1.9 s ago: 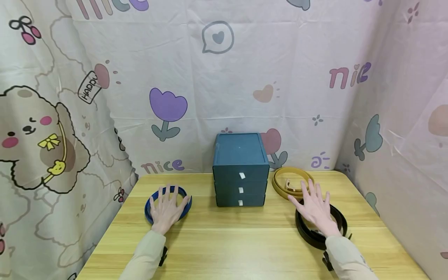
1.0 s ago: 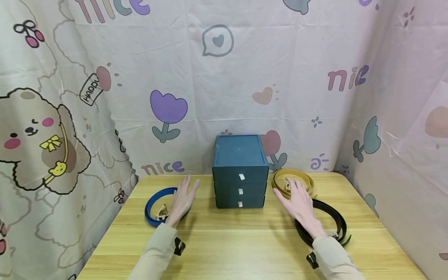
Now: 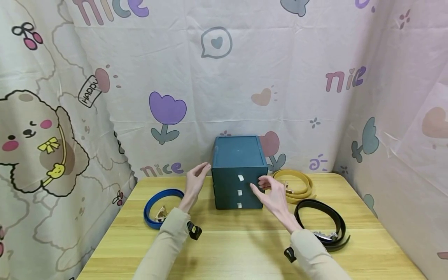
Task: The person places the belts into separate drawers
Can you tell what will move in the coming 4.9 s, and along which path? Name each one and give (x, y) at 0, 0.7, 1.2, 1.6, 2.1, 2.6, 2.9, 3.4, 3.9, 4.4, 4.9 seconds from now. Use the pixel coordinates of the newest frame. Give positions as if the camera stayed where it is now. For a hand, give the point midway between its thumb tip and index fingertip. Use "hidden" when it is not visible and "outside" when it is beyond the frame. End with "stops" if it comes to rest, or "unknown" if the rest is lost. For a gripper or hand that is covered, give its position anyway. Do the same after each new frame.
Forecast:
teal drawer with white pull tab: (240, 176) (240, 176) (240, 176) (240, 176) (240, 178) (240, 179) (240, 182) (240, 185) (240, 188) (241, 190) (241, 194)
right hand: (251, 185) (236, 182) (235, 180) (235, 181) (235, 183) (235, 187) (235, 190) (236, 194) (237, 199) (236, 203) (238, 210)

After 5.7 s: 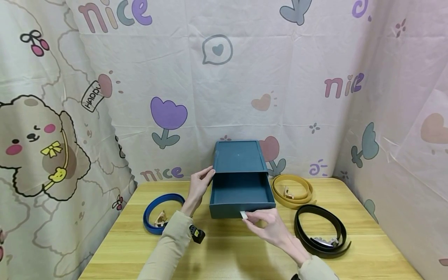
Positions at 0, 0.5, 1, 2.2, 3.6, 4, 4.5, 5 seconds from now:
black coiled belt: (321, 231) (321, 231) (321, 231) (321, 231) (321, 230) (324, 230) (321, 217) (318, 194)
right hand: (239, 222) (239, 225) (239, 224) (320, 243) (330, 251) (332, 249) (327, 234) (322, 209)

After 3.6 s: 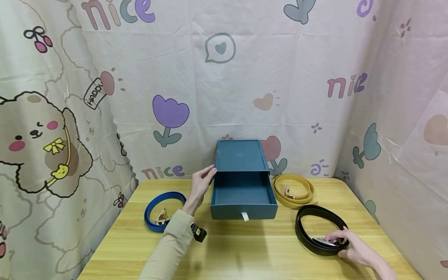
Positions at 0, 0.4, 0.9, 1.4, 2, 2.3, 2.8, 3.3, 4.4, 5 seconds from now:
black coiled belt: (322, 230) (326, 230) (323, 217) (320, 194) (299, 177) (288, 176) (269, 181) (251, 190) (244, 189) (242, 189)
right hand: (331, 251) (333, 249) (328, 234) (324, 209) (300, 188) (289, 186) (269, 191) (251, 198) (242, 194) (242, 195)

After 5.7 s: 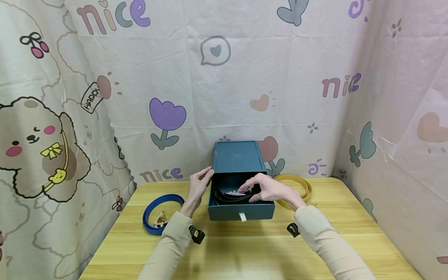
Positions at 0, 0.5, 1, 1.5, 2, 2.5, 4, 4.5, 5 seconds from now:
right hand: (239, 199) (240, 201) (240, 202) (239, 202) (239, 202) (240, 194) (241, 215) (239, 223) (238, 223)

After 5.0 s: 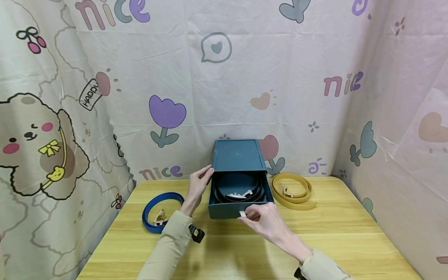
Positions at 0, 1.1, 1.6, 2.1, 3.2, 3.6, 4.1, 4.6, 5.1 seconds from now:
teal drawer with white pull tab: (241, 206) (240, 200) (240, 197) (240, 193) (240, 188) (240, 187) (240, 185) stops
right hand: (238, 222) (237, 214) (238, 211) (237, 205) (236, 199) (235, 197) (235, 194) (235, 192) (235, 190)

